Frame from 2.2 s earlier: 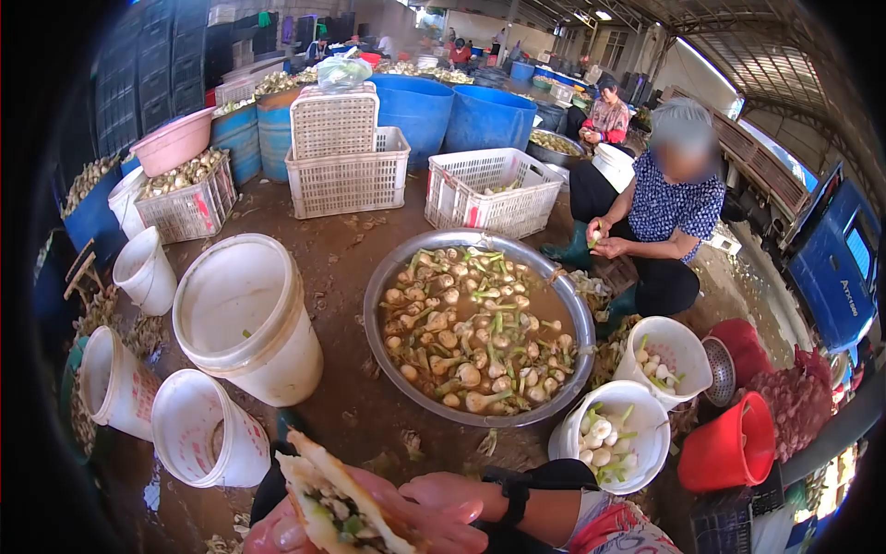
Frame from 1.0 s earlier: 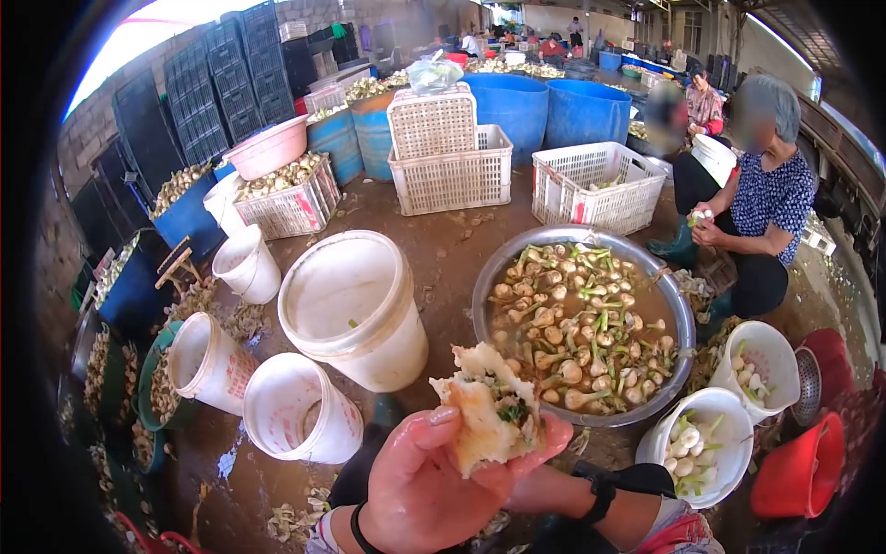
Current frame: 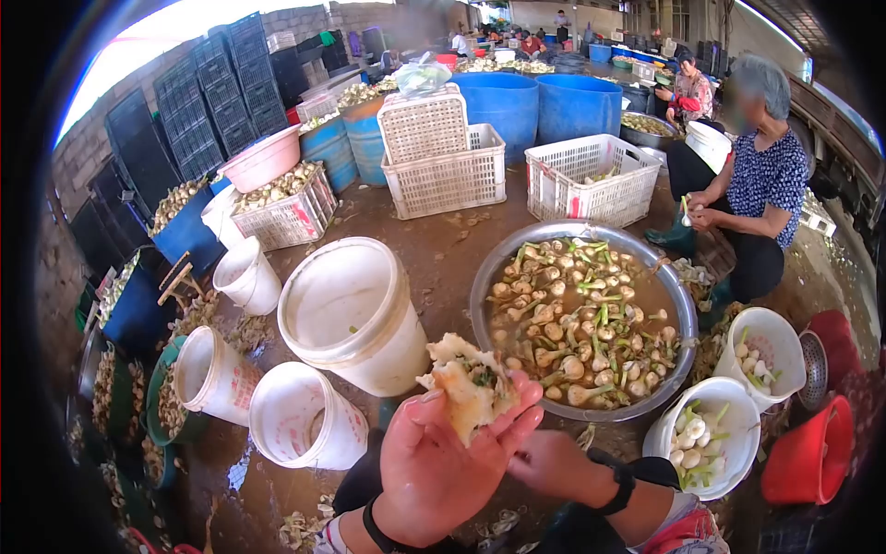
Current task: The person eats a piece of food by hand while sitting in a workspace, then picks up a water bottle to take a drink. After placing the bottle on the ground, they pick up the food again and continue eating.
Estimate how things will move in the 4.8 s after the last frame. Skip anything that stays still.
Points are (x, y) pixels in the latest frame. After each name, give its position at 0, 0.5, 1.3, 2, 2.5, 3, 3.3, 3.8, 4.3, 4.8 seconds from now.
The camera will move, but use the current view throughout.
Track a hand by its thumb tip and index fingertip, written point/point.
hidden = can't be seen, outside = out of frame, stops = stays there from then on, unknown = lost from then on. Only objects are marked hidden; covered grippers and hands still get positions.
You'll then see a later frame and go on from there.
stuffed flatbread with green filling: (468, 385) (482, 374) (468, 361) (471, 365) (490, 378) (517, 381) (522, 375) (516, 380) (493, 374) (509, 439)
left hand: (431, 395)/(490, 361) (453, 388)/(488, 348) (430, 373)/(481, 347) (435, 376)/(480, 346) (455, 391)/(515, 359) (495, 400)/(537, 367) (517, 414)/(528, 368) (507, 401)/(500, 358) (467, 379)/(488, 348) (466, 421)/(516, 390)
right hand: (506, 464)/(507, 453) (538, 425)/(535, 402) outside (611, 510)/(591, 478) (515, 446)/(519, 390) (518, 427)/(520, 379) (528, 412)/(525, 373) (521, 415)/(517, 383) (539, 422)/(522, 372) (556, 413)/(541, 383)

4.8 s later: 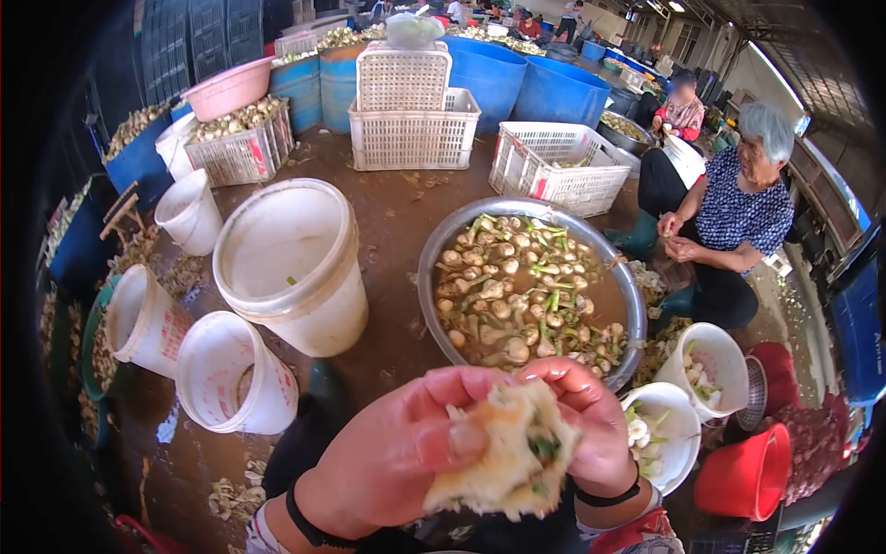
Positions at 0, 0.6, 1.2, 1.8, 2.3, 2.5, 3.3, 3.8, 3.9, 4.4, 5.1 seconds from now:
stuffed flatbread with green filling: (509, 450) hidden hidden hidden hidden hidden (526, 473) (508, 442) (516, 470) (506, 441) (491, 400)
left hand: (466, 431)/(509, 384) outside outside outside outside/(591, 514) outside/(596, 553) (489, 455)/(517, 426) (476, 428)/(501, 392) (480, 468)/(514, 420) outside/(525, 540) (465, 401)/(474, 354)
right hand: (541, 411)/(524, 374) (463, 459)/(454, 449) (452, 465)/(448, 453) (450, 464)/(446, 454) (450, 469)/(446, 457) (449, 468)/(445, 459) (446, 463)/(421, 452) (445, 473)/(440, 452) (447, 480)/(435, 452) (441, 471)/(438, 461) (523, 433)/(505, 406)

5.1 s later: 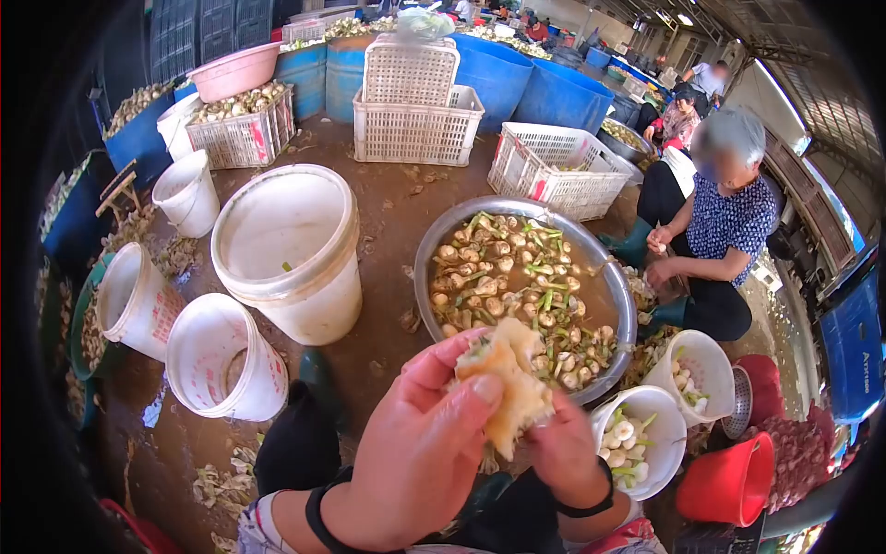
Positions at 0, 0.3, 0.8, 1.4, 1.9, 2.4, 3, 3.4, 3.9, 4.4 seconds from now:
stuffed flatbread with green filling: (507, 381) (494, 363) (494, 346) (522, 361) (553, 487) (545, 478) (537, 468) (531, 461) (503, 387) (507, 364)
left hand: (484, 380)/(489, 337) (476, 364)/(473, 323) (488, 360)/(473, 320) (514, 399)/(490, 339) (529, 506)/(542, 454) outside/(560, 542) (527, 553)/(544, 531) (518, 472)/(523, 419) (497, 421)/(495, 364) (496, 406)/(483, 343)
right hand: (526, 420)/(508, 394) (527, 418)/(530, 338) (492, 387)/(497, 339) (537, 394)/(538, 340) (552, 508)/(572, 458) (588, 530)/(584, 538) (568, 519)/(575, 515) (539, 481)/(548, 428) (509, 423)/(518, 365) (528, 389)/(518, 340)

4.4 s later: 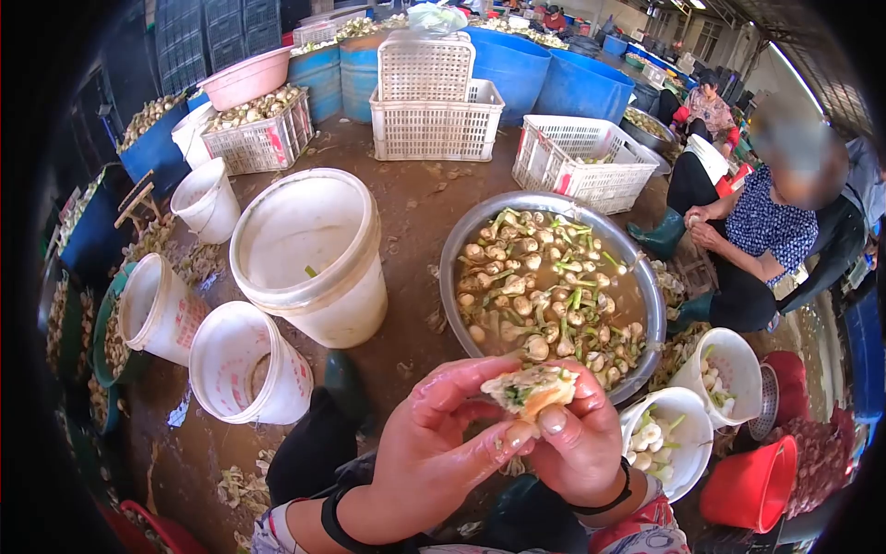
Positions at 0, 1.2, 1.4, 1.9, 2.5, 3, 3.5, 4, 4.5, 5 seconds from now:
stuffed flatbread with green filling: (532, 391) (535, 385) (529, 383) (510, 387) (504, 394) (404, 352) (394, 308) (402, 283) (452, 323) (480, 379)
left hand: (519, 436)/(507, 367) (519, 425)/(501, 361) (522, 423)/(518, 373) (478, 401)/(494, 357) (451, 426)/(479, 362) (329, 379)/(368, 315) (337, 322)/(362, 270) (362, 298)/(377, 249) (415, 345)/(453, 289) (450, 393)/(493, 360)
right hand: (553, 417)/(544, 363) (558, 410)/(549, 355) (543, 414)/(543, 360) (536, 418)/(533, 356) (652, 434)/(659, 394) (455, 448)/(450, 435) (517, 374)/(523, 379) (524, 383)/(529, 383) (571, 392)/(562, 378) outside

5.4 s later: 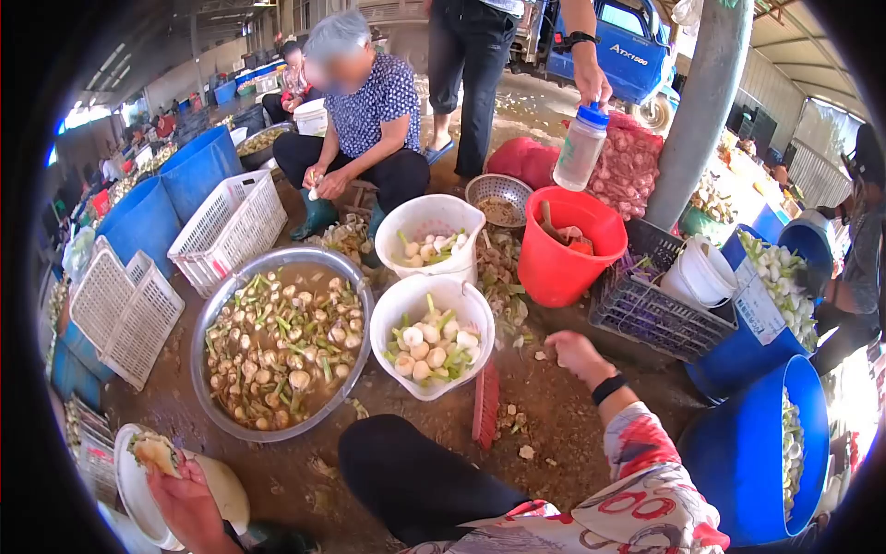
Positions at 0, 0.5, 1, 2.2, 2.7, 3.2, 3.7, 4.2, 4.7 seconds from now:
stuffed flatbread with green filling: (155, 454) (175, 431) (178, 419) (158, 421) (163, 444) (177, 440) (181, 440) (199, 433) (198, 434)
clear water bottle with blue lid: (580, 148) (580, 148) (571, 183) (528, 162) (544, 341) (584, 405) (609, 388) (598, 385) (591, 387)
left hand: (152, 469)/(152, 448) (163, 445)/(163, 421) (163, 431)/(163, 405) (151, 439)/(152, 415) (156, 461)/(158, 431) (170, 457)/(170, 425) (178, 461)/(182, 430) (190, 450)/(193, 420) (188, 447)/(187, 422)
right hand: (558, 354)/(549, 349) (589, 300)/(587, 301) (593, 125)/(601, 134) (550, 91)/(552, 94) (560, 295)/(566, 301) (592, 384)/(604, 383) (624, 372)/(627, 372) (603, 375)/(606, 375) (589, 375)/(597, 364)

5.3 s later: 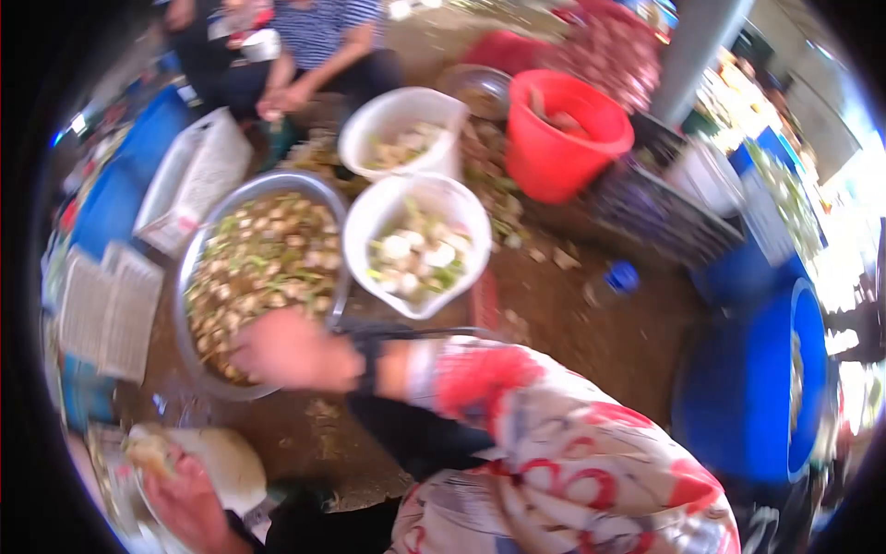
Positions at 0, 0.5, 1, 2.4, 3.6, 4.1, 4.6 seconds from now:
stuffed flatbread with green filling: (152, 452) (155, 402) (123, 420) (141, 525) hidden (174, 539) (149, 516)
left hand: (150, 478)/(145, 450) (148, 429)/(145, 400) (124, 438)/(117, 409) (170, 553)/(136, 526) unknown
right hand: (247, 360)/(253, 354) (199, 389)/(206, 386) (195, 390)/(194, 387) (153, 432)/(150, 426) (280, 502)/(288, 503) (225, 439)/(231, 464) (207, 457)/(216, 459)

